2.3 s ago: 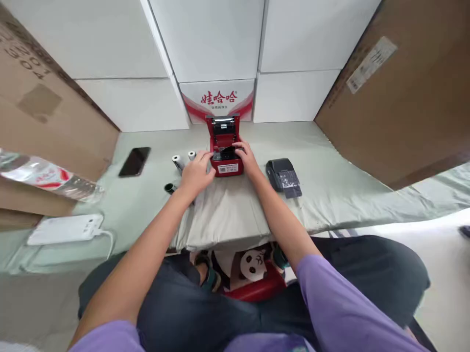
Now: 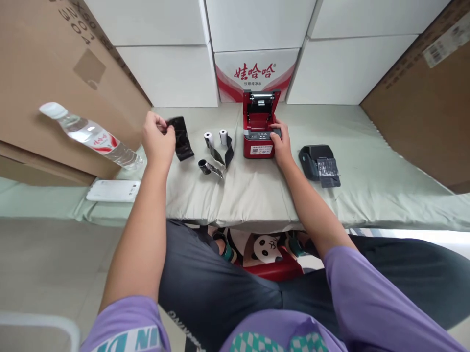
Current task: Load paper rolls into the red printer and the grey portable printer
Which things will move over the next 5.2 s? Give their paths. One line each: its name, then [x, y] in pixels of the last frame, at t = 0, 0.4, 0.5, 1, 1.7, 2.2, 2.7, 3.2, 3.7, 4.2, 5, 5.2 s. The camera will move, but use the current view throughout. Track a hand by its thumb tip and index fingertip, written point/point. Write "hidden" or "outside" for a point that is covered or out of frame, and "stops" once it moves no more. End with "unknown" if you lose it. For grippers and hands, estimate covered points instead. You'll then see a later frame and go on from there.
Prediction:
black paper strip: [180, 138] [181, 152] [189, 163] stops
white paper roll with black tail: [209, 141] [209, 141] [209, 141] [209, 141] [211, 128] [242, 127] [249, 135] [250, 135] [248, 138] [248, 143] [244, 141] [244, 140]
left hand: [171, 129]/[167, 127] [178, 131]/[174, 126] [192, 142]/[192, 138] [207, 149]/[210, 138] [210, 123]/[203, 129] [244, 132]/[233, 130] [251, 138]/[244, 133] [253, 150]/[250, 134] [249, 149]/[240, 126] [252, 153]/[236, 134] [239, 137]/[244, 135] [235, 133]/[241, 139]
right hand: [270, 132]/[270, 128] [270, 132]/[270, 128] [270, 132]/[270, 128] [269, 132]/[269, 128] [269, 132]/[269, 128] [267, 133]/[267, 125] [243, 148]/[251, 126] [245, 149]/[251, 132] [246, 145]/[246, 133] [245, 146]/[247, 140] [258, 142]/[261, 144] [256, 146]/[260, 148]

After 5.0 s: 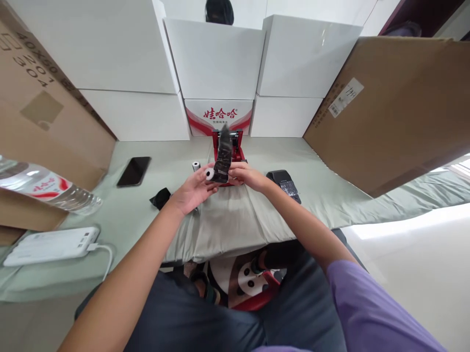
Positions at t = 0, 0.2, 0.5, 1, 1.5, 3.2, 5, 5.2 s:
red printer: [235, 152] [235, 152] [235, 152] [235, 152] [235, 152] [227, 163] stops
white paper roll with black tail: [215, 174] [215, 174] [215, 176] [227, 152] [226, 156] [230, 158] hidden hidden
left hand: [210, 172]/[215, 168] [207, 169]/[212, 172] [207, 169]/[211, 171] [201, 168]/[207, 168] [215, 179]/[222, 179] [229, 191]/[236, 190] [223, 162]/[227, 162] [214, 158]/[214, 144]
right hand: [228, 174]/[231, 175] [226, 178]/[230, 178] [220, 184]/[216, 178] [232, 153]/[232, 149] [233, 155]/[230, 152] [232, 144]/[227, 141] [236, 147]/[232, 148] [236, 149]/[235, 150]

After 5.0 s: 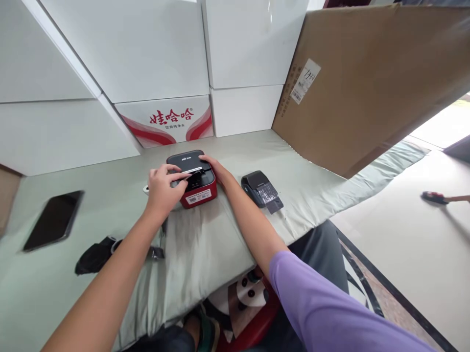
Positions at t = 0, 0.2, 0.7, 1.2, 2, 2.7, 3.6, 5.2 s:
left hand: [183, 179]/[189, 177] [171, 176]/[167, 158] [175, 180]/[164, 162] [176, 189]/[166, 173] [130, 221]/[127, 213] [144, 221]/[145, 213] [134, 230]/[141, 224] [124, 225]/[131, 222]
right hand: [197, 156]/[194, 158] [197, 158]/[197, 160] [199, 162]/[196, 158] [212, 177]/[209, 177] [230, 225]/[223, 211] [225, 224]/[220, 211] unknown

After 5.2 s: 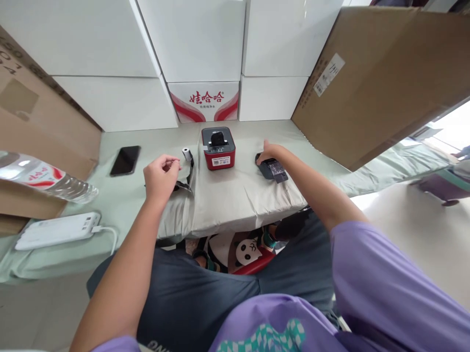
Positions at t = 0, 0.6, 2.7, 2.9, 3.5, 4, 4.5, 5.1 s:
white paper roll with dark printed tail: hidden hidden hidden hidden [256, 146] [201, 182] stops
left hand: [177, 163]/[180, 163] [181, 166]/[183, 166] [203, 173]/[206, 174] [204, 173]/[207, 174] [211, 175]/[214, 177] [240, 217]/[240, 219] [236, 216]/[236, 217] [186, 165]/[187, 167]

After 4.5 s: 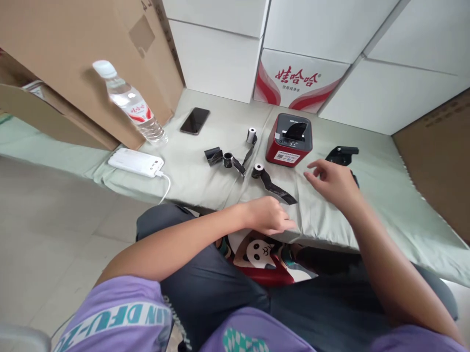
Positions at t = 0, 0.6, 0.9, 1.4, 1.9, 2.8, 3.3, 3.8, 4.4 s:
thin black paper roll: [228, 159] [228, 159] [228, 159] [300, 153] [318, 188] [330, 195] [329, 195] [330, 194] [371, 170]
left hand: [281, 226]/[280, 226] [255, 149]/[254, 151] [230, 161]/[230, 151] [294, 157]/[281, 155] [305, 186]/[298, 196] [298, 185]/[288, 202] [300, 187]/[298, 194] [298, 193]/[295, 199] [294, 195]/[291, 201]
right hand: [306, 174]/[306, 170] [310, 170]/[308, 171] [313, 180]/[311, 182] [307, 188]/[304, 174] [301, 197]/[315, 176] [326, 206]/[320, 190] [337, 182]/[320, 200] [330, 189]/[327, 198] [356, 168]/[369, 170]

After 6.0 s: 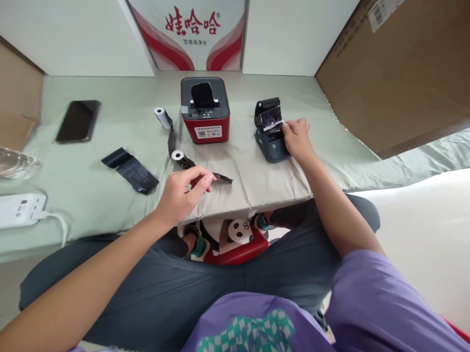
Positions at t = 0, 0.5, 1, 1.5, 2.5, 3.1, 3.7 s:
left hand: [210, 176]/[213, 185] [210, 177]/[213, 185] [212, 177]/[215, 185] [210, 178]/[212, 187] [208, 183]/[211, 191] [205, 189]/[207, 196] [219, 189]/[221, 196]

